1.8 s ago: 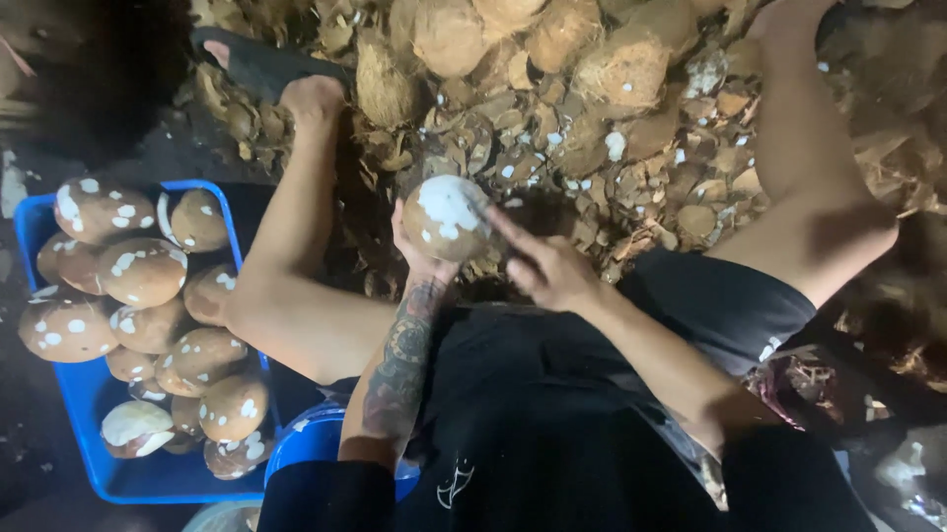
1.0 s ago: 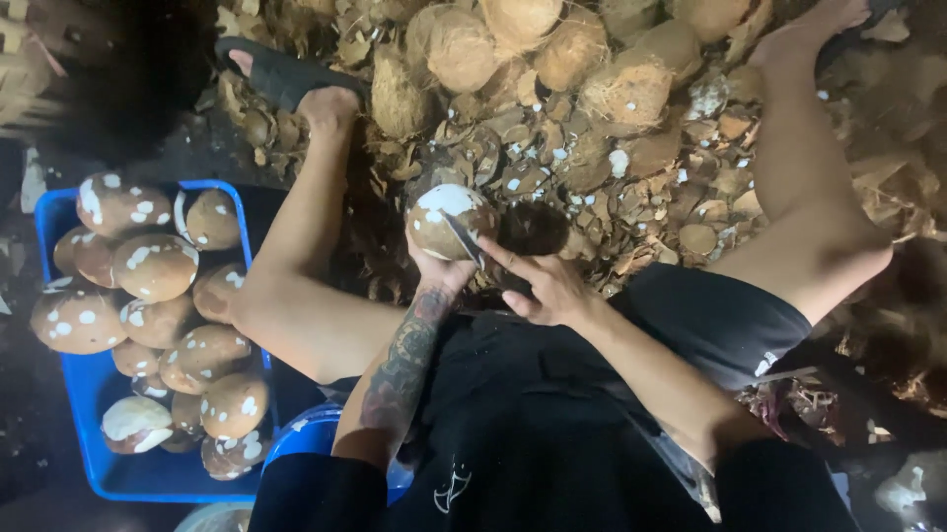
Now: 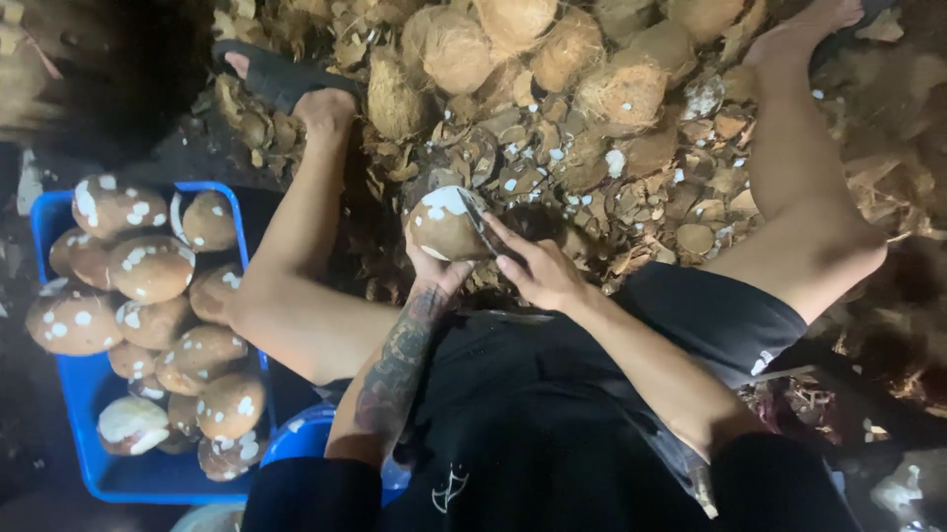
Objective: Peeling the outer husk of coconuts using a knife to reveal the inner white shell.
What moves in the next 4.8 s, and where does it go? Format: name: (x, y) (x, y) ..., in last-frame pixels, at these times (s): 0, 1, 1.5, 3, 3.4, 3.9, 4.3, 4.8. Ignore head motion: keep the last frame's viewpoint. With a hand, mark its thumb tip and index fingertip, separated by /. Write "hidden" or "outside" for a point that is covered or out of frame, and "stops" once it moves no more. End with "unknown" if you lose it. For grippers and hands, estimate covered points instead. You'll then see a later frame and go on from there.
shelled brown coconut with white patch: (450, 223) (446, 228) (440, 212) (446, 211) (437, 207) (448, 208) (449, 216) (448, 217)
small paring knife: (475, 216) (515, 200) (445, 238) (471, 212) (471, 222) (466, 229) (496, 213) (509, 216)
left hand: (410, 212)/(451, 204) (411, 209)/(449, 203) (409, 208)/(447, 201) (404, 194)/(445, 188) (399, 190)/(443, 181) (410, 199)/(446, 191) (414, 208)/(455, 200) (408, 199)/(446, 189)
right hand: (506, 267)/(484, 219) (525, 233)/(518, 204) (484, 304)/(465, 245) (495, 274)/(480, 220) (500, 271)/(482, 221) (501, 269)/(478, 226) (502, 237)/(492, 207) (524, 241)/(509, 209)

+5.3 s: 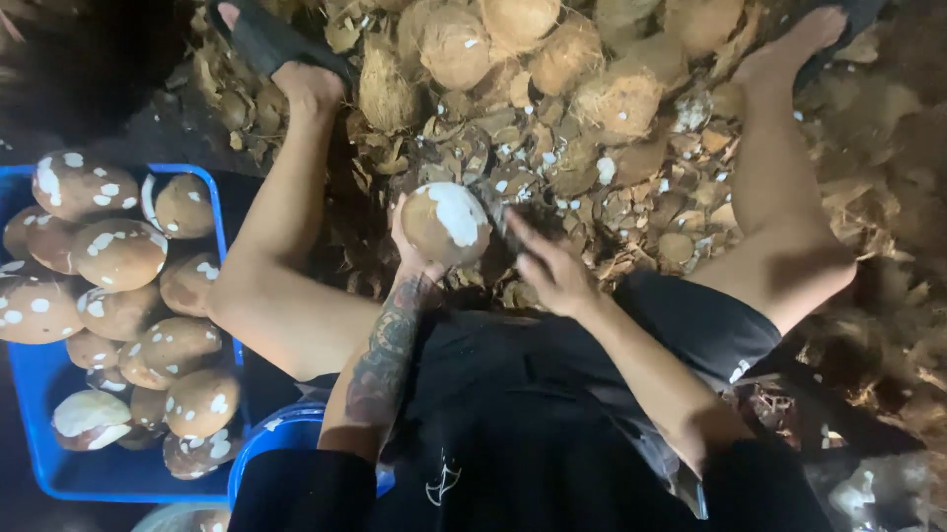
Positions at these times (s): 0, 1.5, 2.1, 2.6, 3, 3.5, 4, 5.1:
shelled brown coconut with white patch: (445, 223) (443, 218) (493, 143) (403, 57) (415, 63) (411, 66) (146, 265) (146, 265)
fibrous husked coconut: (385, 84) (385, 84) (385, 84) (385, 84) (385, 84) (385, 84) (385, 84) (361, 145)
curved machete: hidden hidden hidden (459, 333) (459, 333) (459, 333) (459, 333) (527, 308)
left hand: (391, 199)/(424, 193) (396, 199)/(433, 195) (462, 115)/(467, 107) (438, 107)/(383, 19) (424, 122)/(389, 57) (420, 124)/(366, 56) (412, 129)/(405, 91) (324, 139)/(363, 130)
right hand: (521, 257)/(508, 213) (499, 236)/(500, 217) (473, 185)/(515, 93) (449, 108)/(419, 13) (480, 97)/(465, 6) (481, 104)/outside (613, 168)/(609, 133) (577, 347)/(570, 322)

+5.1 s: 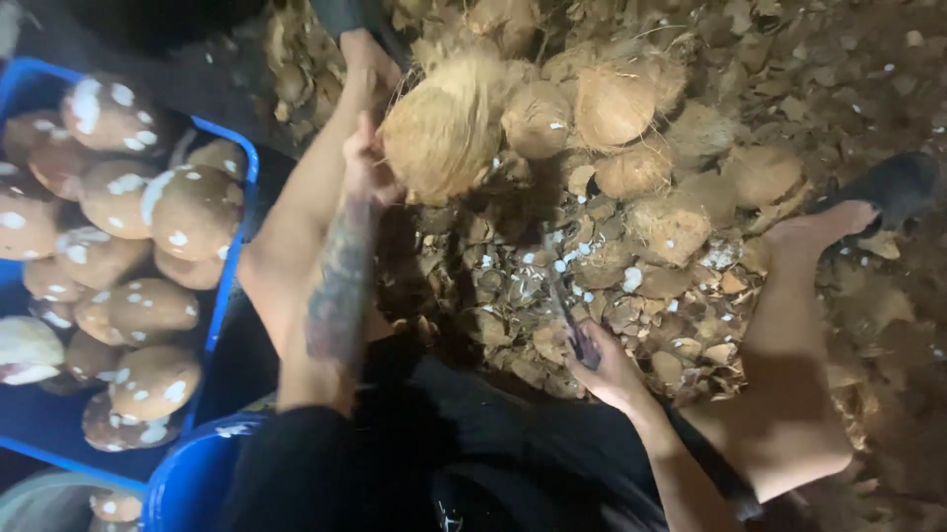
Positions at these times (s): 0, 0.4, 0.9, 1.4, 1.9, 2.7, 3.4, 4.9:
fibrous husked coconut: (441, 133) (453, 209) (462, 215) (459, 212) (457, 215) (475, 215) (457, 203) (483, 227)
curved machete: (567, 313) (735, 335) (533, 245) (532, 245) (497, 244) (613, 222) (751, 414) hidden
left hand: (377, 125)/(411, 126) (432, 181)/(427, 181) (461, 201)/(444, 179) (447, 207)/(453, 176) (445, 187)/(443, 179) (466, 202)/(461, 188) (427, 183)/(424, 172) (463, 197)/(490, 205)
right hand: (571, 371)/(568, 346) (566, 353)/(573, 351) (521, 314)/(527, 326) (523, 314)/(527, 328) (513, 290)/(522, 299) (548, 318)/(546, 331) (558, 316)/(557, 313) (597, 154)/(565, 195)

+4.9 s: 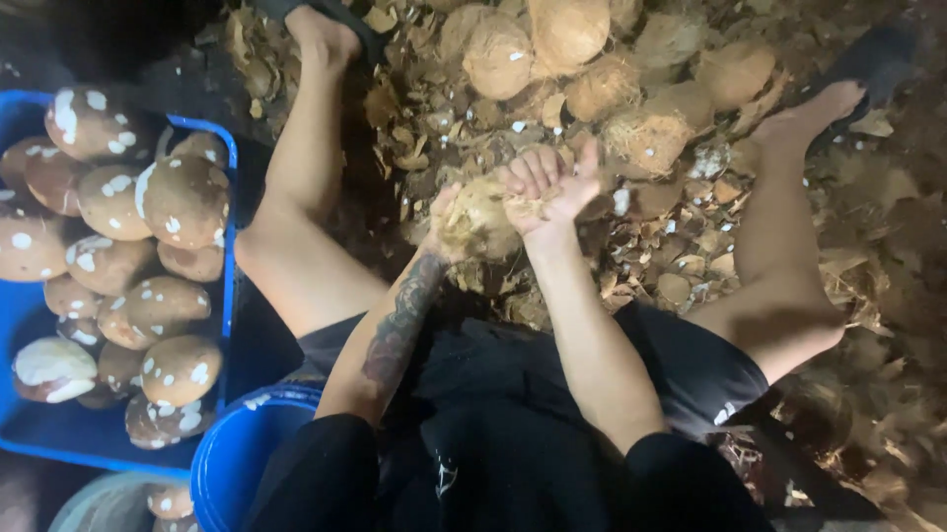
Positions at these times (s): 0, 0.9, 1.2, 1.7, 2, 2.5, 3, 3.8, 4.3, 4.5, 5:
fibrous husked coconut: (482, 217) (517, 215) (533, 246) (517, 228) (511, 230) (516, 249) (510, 228) (326, 276) (367, 223) (424, 204) (421, 177)
curved machete: hidden hidden hidden hidden (516, 188) (516, 188) (516, 188) (516, 188) (516, 188) (506, 218) (528, 198)
tuft of coconut husk fibre: (530, 204) (568, 205) (577, 206) (598, 241) (596, 217) (625, 249) (586, 232) (678, 91) hidden hidden hidden
left hand: (462, 185)/(491, 191) (500, 164)/(538, 191) (525, 236)/(566, 202) (510, 190)/(512, 197) (509, 203)/(508, 197) (503, 209)/(522, 222) (495, 196)/(496, 202) (273, 269)/(305, 246) (310, 213)/(342, 203) (383, 185)/(406, 185) (362, 167)/(408, 153)
right hand: (599, 137)/(566, 183) (650, 150)/(593, 202) (713, 126)/(659, 189) (522, 215)/(538, 194) (556, 203)/(564, 200) (552, 221)/(558, 219) (511, 221)/(515, 222) (642, 97)/(663, 83) (540, 241)/(537, 242) (536, 271)/(549, 266) (531, 274)/(540, 264)

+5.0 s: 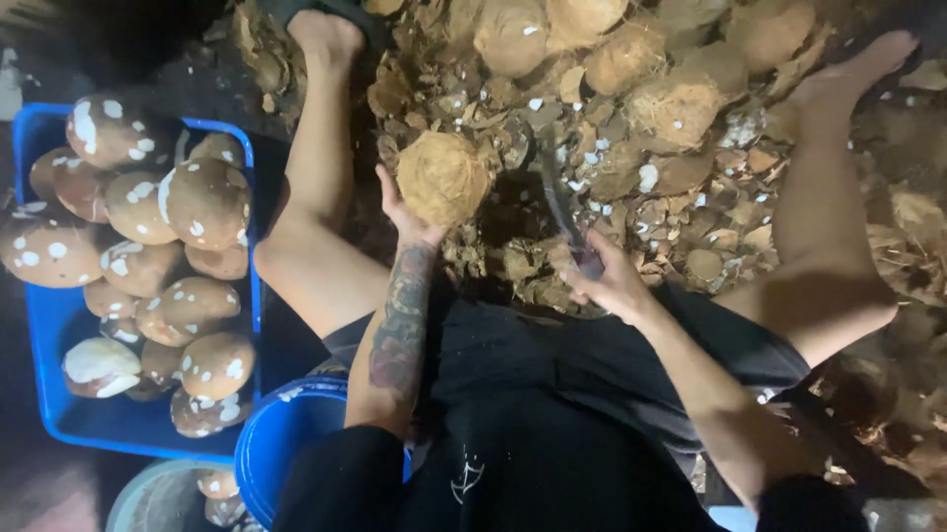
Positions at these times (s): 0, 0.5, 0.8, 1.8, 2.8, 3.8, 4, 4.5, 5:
fibrous husked coconut: (442, 177) (463, 196) (467, 197) (468, 198) (469, 194) (462, 189) (463, 203) (468, 205) (467, 194)
curved machete: (559, 204) (526, 237) (577, 263) (543, 246) (521, 240) (521, 234) (556, 257) (547, 267) (537, 242)
left hand: (383, 171)/(428, 153) (431, 182)/(452, 175) (433, 177)/(456, 172) (434, 175)/(457, 168) (432, 167)/(464, 166) (429, 162)/(462, 160) (424, 156)/(459, 154) (423, 167)/(453, 162) (435, 161)/(471, 159)
right hand: (561, 276)/(569, 264) (530, 305)/(545, 314) (538, 337)/(542, 351) (528, 320)/(537, 352) (533, 300)/(530, 300) (534, 304)/(541, 309) (554, 308)/(560, 316) (537, 310)/(553, 337) (538, 301)/(544, 306)

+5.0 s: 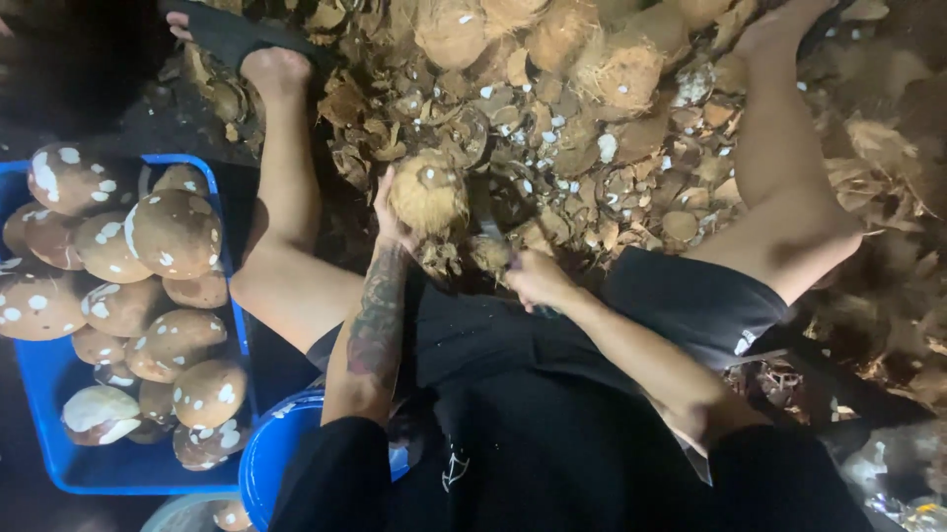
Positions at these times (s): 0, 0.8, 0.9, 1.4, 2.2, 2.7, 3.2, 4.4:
fibrous husked coconut: (428, 194) (424, 195) (427, 196) (437, 205) (424, 201) (426, 202) (419, 205) (437, 220)
curved machete: (488, 225) (528, 210) (586, 179) (516, 201) (498, 219) (525, 245) (498, 248) (510, 246)
left hand: (389, 167)/(426, 159) (372, 184)/(406, 165) (381, 181)/(413, 168) (388, 183)/(422, 171) (376, 182)/(409, 173) (379, 169)/(413, 162) (375, 180)/(403, 168) (392, 181)/(418, 175)
right hand: (514, 284)/(521, 288) (525, 266)/(527, 273) (518, 269)/(520, 272) (519, 274)/(529, 284) (522, 283)/(531, 288) (525, 286)/(531, 293) (507, 287)/(517, 291) (520, 289)/(529, 302)

